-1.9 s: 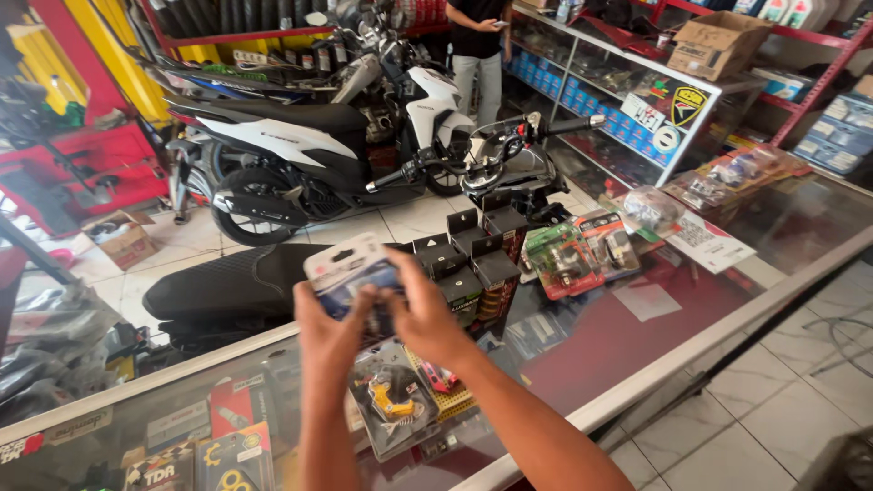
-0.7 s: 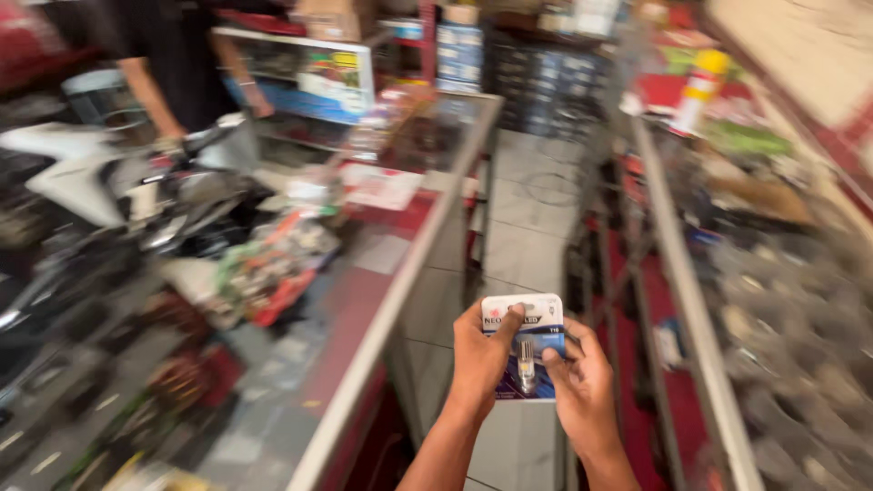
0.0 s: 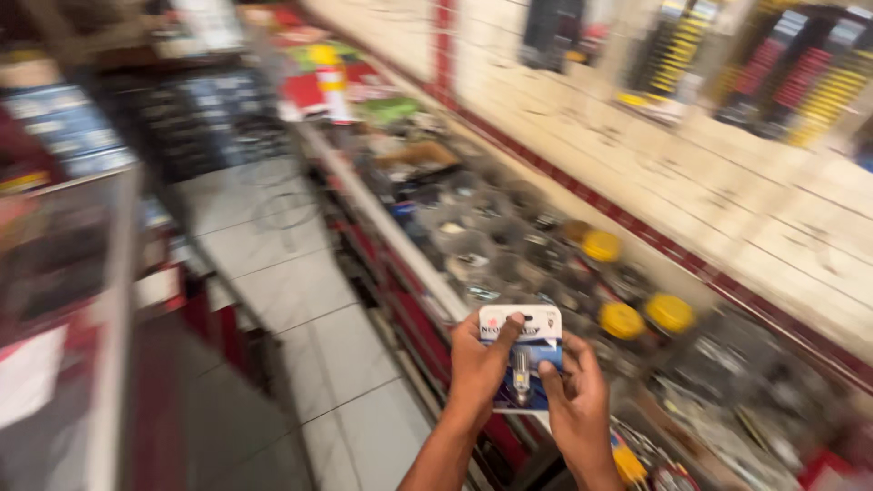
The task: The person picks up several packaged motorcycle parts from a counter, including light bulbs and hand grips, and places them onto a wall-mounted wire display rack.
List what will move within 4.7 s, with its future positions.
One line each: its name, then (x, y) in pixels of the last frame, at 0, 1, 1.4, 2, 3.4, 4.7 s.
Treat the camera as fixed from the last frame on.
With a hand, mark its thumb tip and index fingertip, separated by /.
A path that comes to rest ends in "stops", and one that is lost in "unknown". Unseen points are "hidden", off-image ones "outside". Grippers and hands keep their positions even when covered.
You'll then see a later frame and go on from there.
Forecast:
Neolux LED bulb blister pack: (520, 359) (745, 321) outside outside outside hidden
left hand: (519, 314)/(522, 319) (788, 286)/(776, 290) outside outside outside outside/(439, 467)
right hand: (543, 364)/(550, 336) (779, 333)/(803, 323) outside outside outside outside/(471, 448)

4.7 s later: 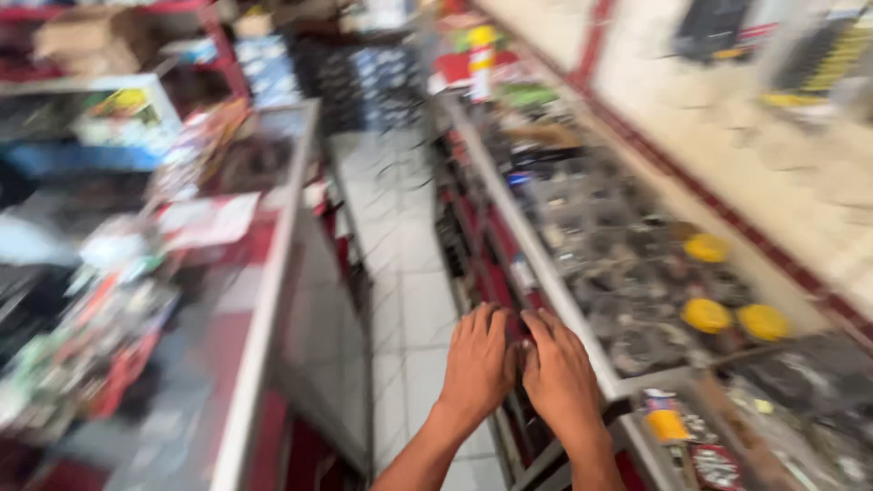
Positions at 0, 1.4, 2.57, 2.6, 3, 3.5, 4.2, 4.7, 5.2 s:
Neolux LED bulb blister pack: hidden outside outside outside outside outside outside (308, 432) (459, 373)
left hand: (512, 343)/(504, 306) outside outside outside outside outside outside (277, 423)/(284, 413) (453, 334)/(455, 338)
right hand: (531, 344)/(529, 310) outside outside outside outside outside outside/(87, 473) (327, 426)/(331, 402) (474, 372)/(474, 356)

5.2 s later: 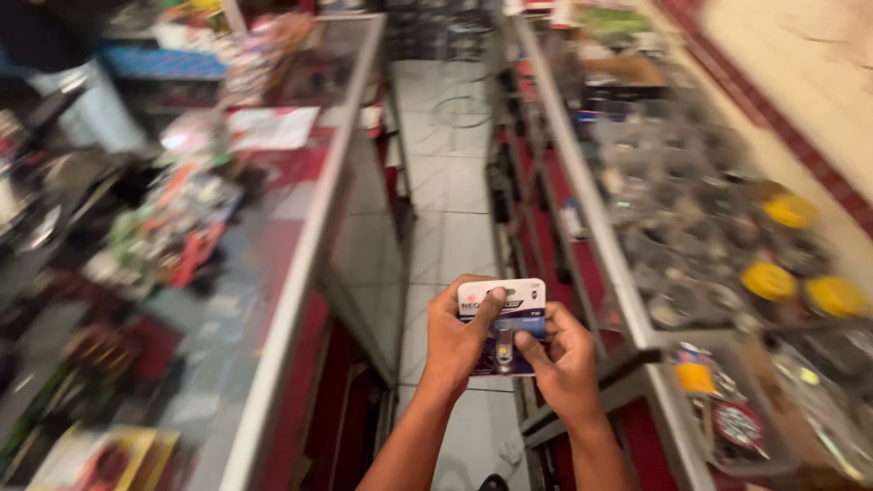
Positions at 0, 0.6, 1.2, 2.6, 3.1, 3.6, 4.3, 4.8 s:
Neolux LED bulb blister pack: (502, 329) (771, 332) outside outside outside outside outside hidden
left hand: (502, 290)/(502, 294) (784, 297)/(767, 305) outside outside outside outside (802, 278)/(841, 241) (567, 261)/(575, 225)
right hand: (517, 330)/(519, 315) (781, 334)/(772, 320) outside outside outside outside (819, 288)/(860, 265) (580, 265)/(594, 238)

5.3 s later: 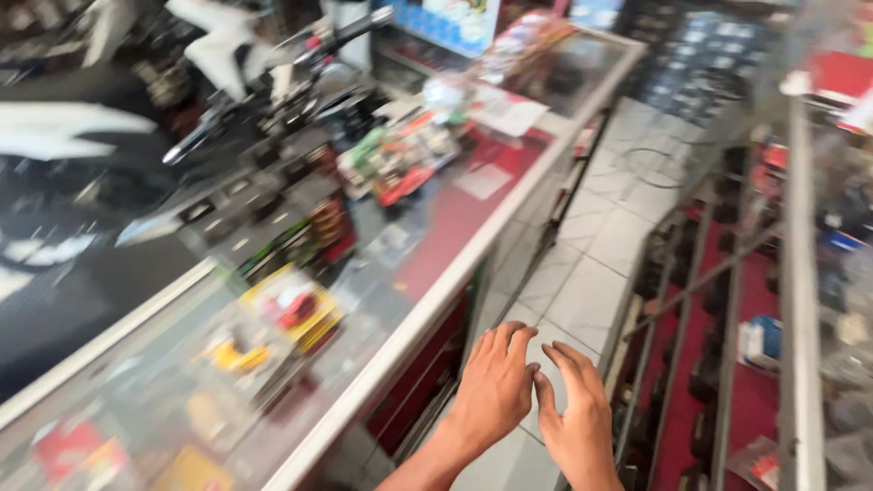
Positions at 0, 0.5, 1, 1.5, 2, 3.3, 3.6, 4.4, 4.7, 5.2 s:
black box with green trim: (252, 252) (252, 252) (252, 252) (252, 252) (252, 252) (210, 255) (207, 260) (189, 248) (282, 302) (421, 370)
left hand: (530, 368)/(532, 332) (419, 390)/(418, 354) (300, 409)/(297, 376) (218, 296)/(204, 277) (186, 211)/(152, 204) (162, 232)/(132, 224) (180, 241)/(159, 238) (235, 287)/(157, 254) (298, 351)/(248, 310) (416, 415)/(382, 351)
right hand: (542, 374)/(550, 345) (435, 398)/(437, 367) (328, 397)/(318, 378) (260, 293)/(238, 278) (218, 239)/(200, 228) (206, 235)/(179, 228) (204, 235)/(167, 231) (177, 211)/(160, 176) (300, 332)/(283, 263) (432, 392)/(429, 329)

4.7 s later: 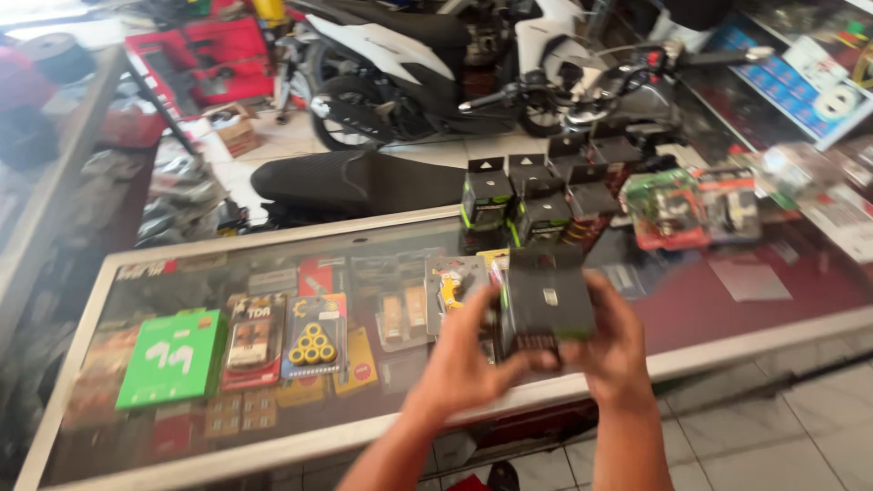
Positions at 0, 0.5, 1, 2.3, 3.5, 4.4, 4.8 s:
black box with green trim: (546, 301) (621, 447) outside outside hidden hidden hidden
left hand: (551, 362)/(519, 291) outside/(604, 408) outside/(751, 481) outside unknown
right hand: (566, 349)/(569, 269) (629, 485)/(648, 415) outside outside unknown

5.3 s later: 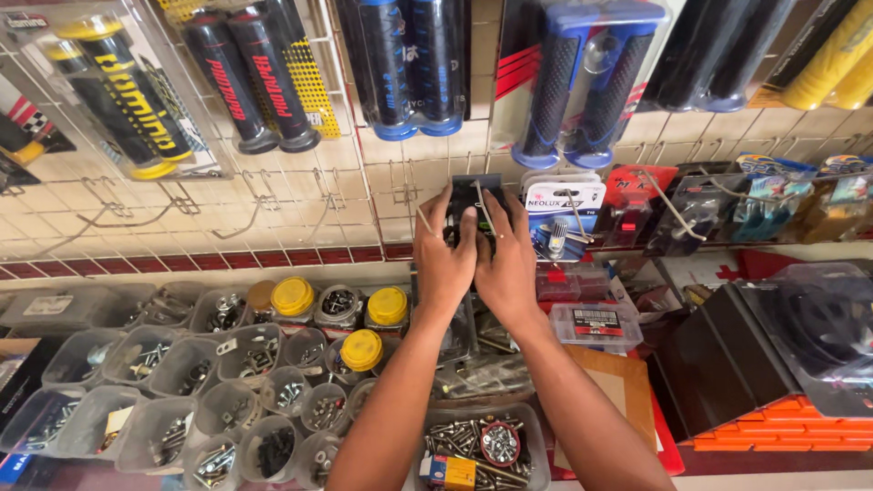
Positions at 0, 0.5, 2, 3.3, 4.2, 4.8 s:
black box with green trim: (475, 214) (478, 215) (515, 262) hidden hidden hidden
left hand: (472, 211)/(452, 183) (472, 221)/(453, 189) outside unknown
right hand: (482, 236)/(489, 191) (479, 235)/(489, 189) outside/(438, 467) unknown

